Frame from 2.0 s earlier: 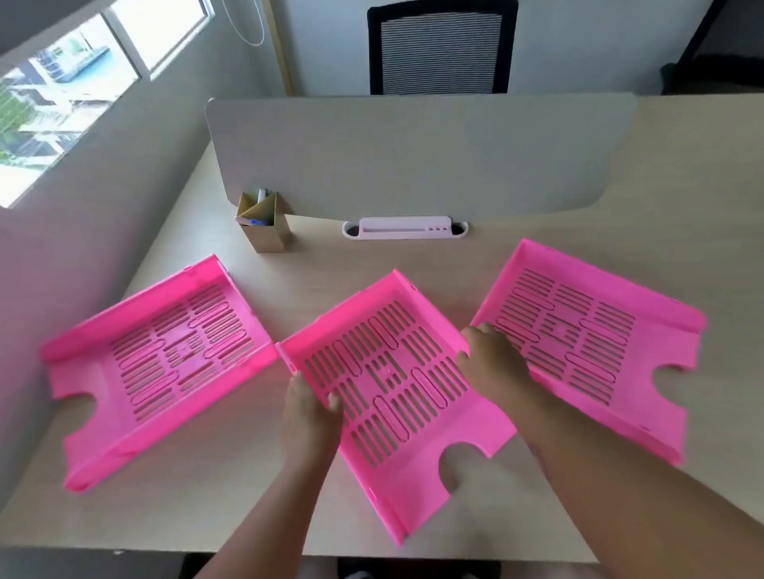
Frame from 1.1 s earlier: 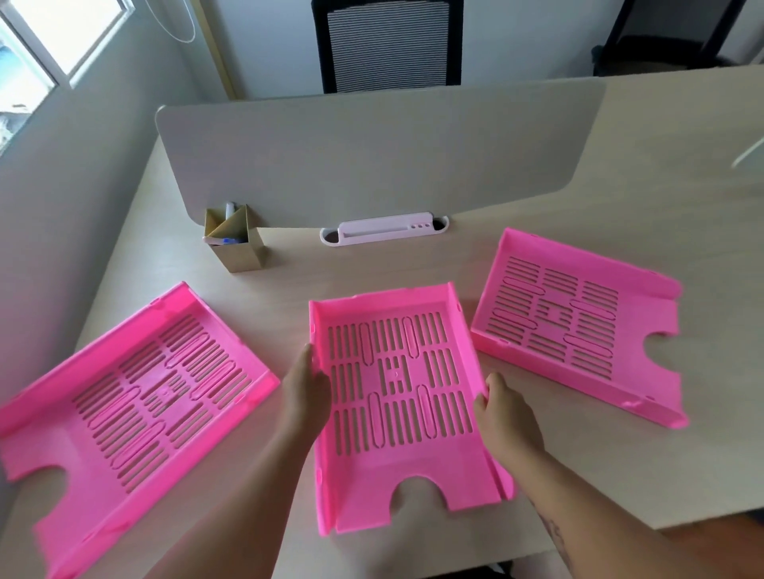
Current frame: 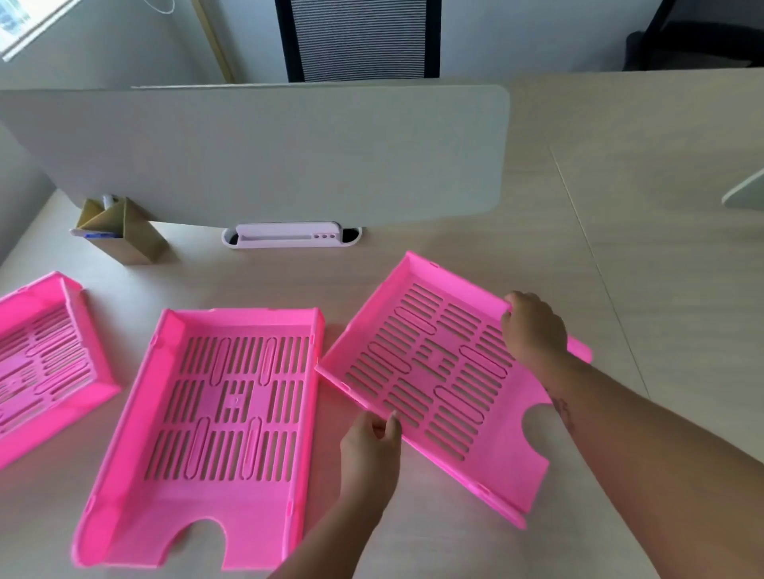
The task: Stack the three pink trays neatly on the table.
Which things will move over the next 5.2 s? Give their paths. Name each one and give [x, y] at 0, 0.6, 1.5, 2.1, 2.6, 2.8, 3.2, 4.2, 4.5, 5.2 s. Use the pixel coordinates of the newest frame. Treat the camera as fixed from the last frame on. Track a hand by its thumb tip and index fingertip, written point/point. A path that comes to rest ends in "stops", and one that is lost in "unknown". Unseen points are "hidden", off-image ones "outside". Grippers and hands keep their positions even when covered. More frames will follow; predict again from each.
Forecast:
pink plastic tray: [227, 424] [227, 424] [227, 424] [227, 424] [242, 398] [256, 386] [288, 350] [292, 355] stops
pink plastic tray: [448, 376] [374, 364] [231, 408] [229, 403] [244, 383] [257, 374] [285, 338] stops
pink plastic tray: [24, 372] [24, 372] [24, 372] [24, 372] [24, 372] [24, 372] [24, 372] [24, 372] [43, 390] [107, 426]
left hand: [392, 414]/[393, 433] [248, 338]/[245, 357] [108, 372]/[114, 373] [101, 416]/[138, 441] [111, 471]/[135, 462] [124, 473]/[150, 462] [167, 431]/[186, 422] outside outside outside
right hand: [514, 309]/[513, 305] [460, 324]/[463, 323] [294, 399]/[314, 365] [287, 408]/[301, 403] [295, 448]/[308, 431] [311, 455]/[322, 438] [349, 408]/[346, 398] [40, 388]/[73, 351] [63, 397]/[108, 366] [110, 358]/[137, 331]

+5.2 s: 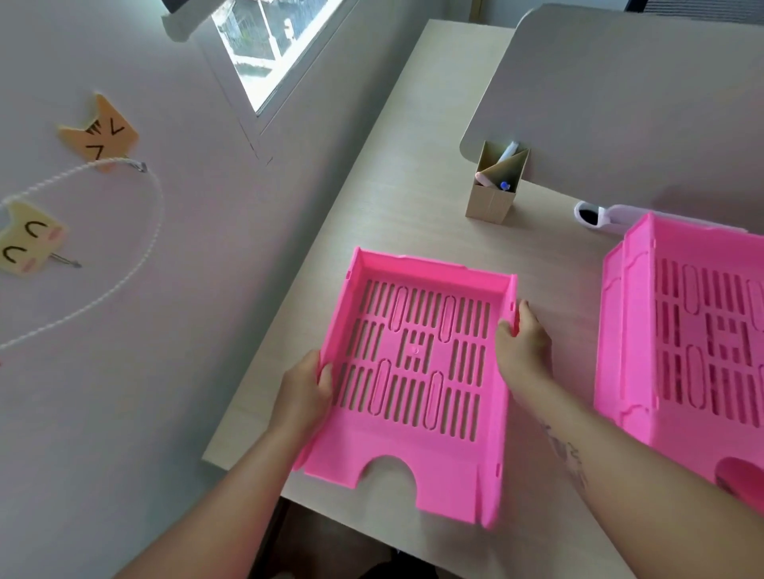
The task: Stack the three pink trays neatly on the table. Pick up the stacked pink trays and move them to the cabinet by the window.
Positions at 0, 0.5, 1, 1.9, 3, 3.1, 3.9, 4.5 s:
pink plastic tray: [680, 370] [680, 370] [680, 370] [680, 370] [708, 364] [707, 364] outside outside
pink plastic tray: [716, 356] [716, 356] [716, 356] [716, 356] [744, 355] [745, 355] outside hidden
pink plastic tray: [411, 374] [465, 305] [727, 337] [752, 343] outside outside outside hidden
left hand: [327, 366]/[338, 370] [379, 287]/[393, 300] [640, 305]/[641, 338] [691, 306]/[695, 339] [690, 422]/[660, 401] [682, 419]/[657, 401] outside unknown
right hand: [508, 324]/[520, 299] [593, 267]/[606, 226] outside outside outside outside outside unknown

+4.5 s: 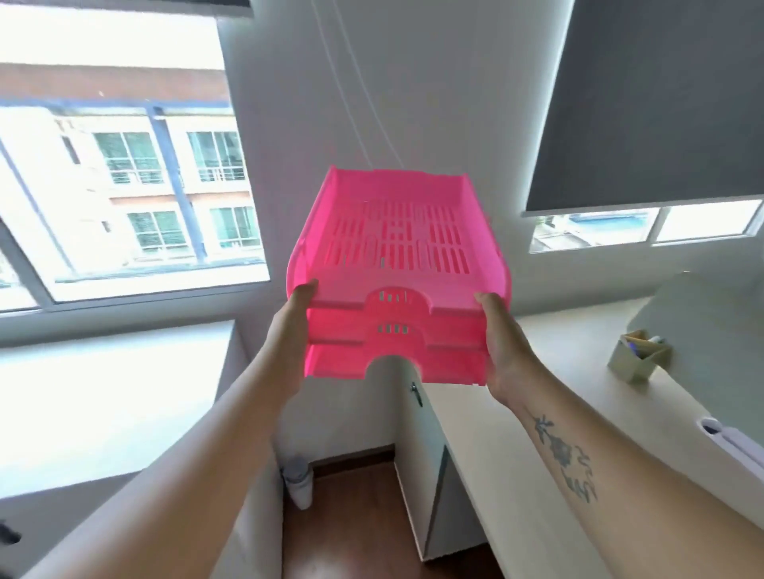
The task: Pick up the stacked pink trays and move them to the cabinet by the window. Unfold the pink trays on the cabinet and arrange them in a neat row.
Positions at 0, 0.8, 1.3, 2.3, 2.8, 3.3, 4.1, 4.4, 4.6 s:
pink plastic tray: [395, 313] [7, 388] [1, 409] stops
pink plastic tray: [396, 281] outside outside [15, 387] stops
pink plastic tray: [398, 245] outside outside outside outside outside outside stops
left hand: [318, 283]/[330, 291] outside outside outside outside outside outside outside outside
right hand: [476, 295]/[457, 298] [83, 335]/[81, 346] [39, 371]/[51, 376] [52, 335]/[41, 336] outside outside outside outside outside

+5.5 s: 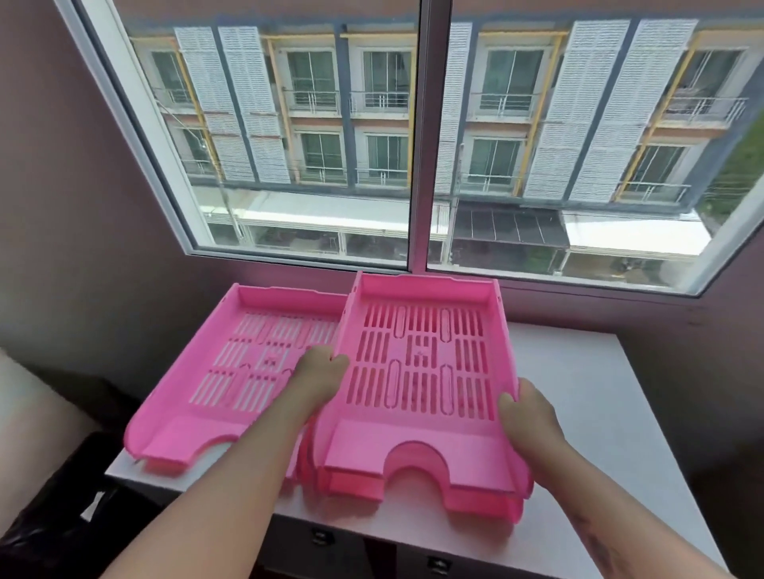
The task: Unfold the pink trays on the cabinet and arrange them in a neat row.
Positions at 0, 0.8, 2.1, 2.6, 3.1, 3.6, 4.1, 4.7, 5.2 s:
pink plastic tray: [415, 406] [415, 406] [414, 396] [419, 378] [412, 374] [418, 372] [412, 372] [406, 372] [412, 374]
pink plastic tray: [419, 376] [538, 364] [597, 441] [574, 418] [566, 405] [575, 404] [565, 400] [558, 396] [578, 397]
left hand: [341, 358]/[337, 369] [448, 335]/[441, 343] [490, 434]/[482, 406] [494, 421]/[482, 388] [482, 410]/[479, 382] [529, 413]/[494, 369] [509, 407]/[487, 366] [509, 393]/[480, 364] [389, 365]/[374, 342]
right hand: [509, 399]/[496, 394] [660, 400]/[634, 398] [609, 469]/[606, 426] [578, 434]/[571, 396] [570, 419]/[564, 384] [657, 407]/[678, 368] [680, 432]/[651, 412] [666, 424]/[650, 408] [517, 381]/[526, 352]

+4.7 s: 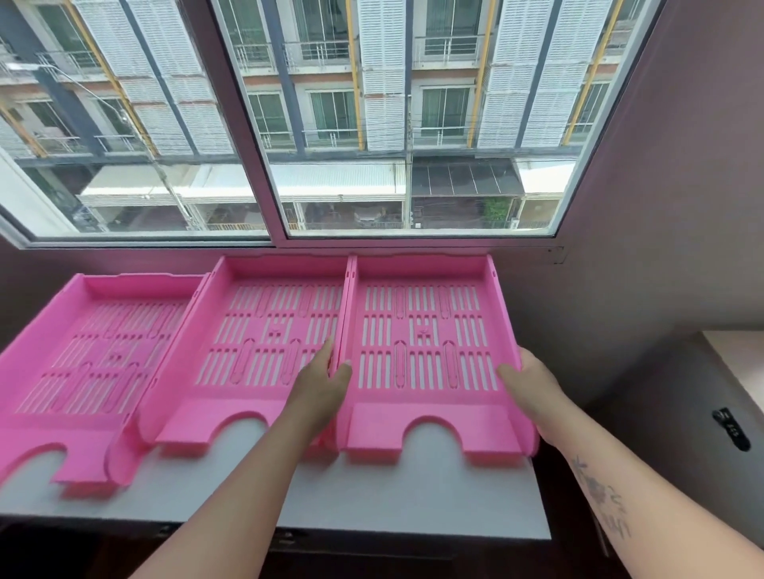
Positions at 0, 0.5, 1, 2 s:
pink plastic tray: [425, 352] [444, 350] stops
pink plastic tray: [101, 372] [101, 372] [104, 377] [116, 348]
left hand: [349, 360]/[330, 333] [215, 348]/[207, 325] [112, 387]/[111, 359] [126, 348]/[133, 326]
right hand: [504, 367]/[499, 353] [354, 347]/[372, 314] [161, 374]/[201, 344] [144, 352]/[194, 326]

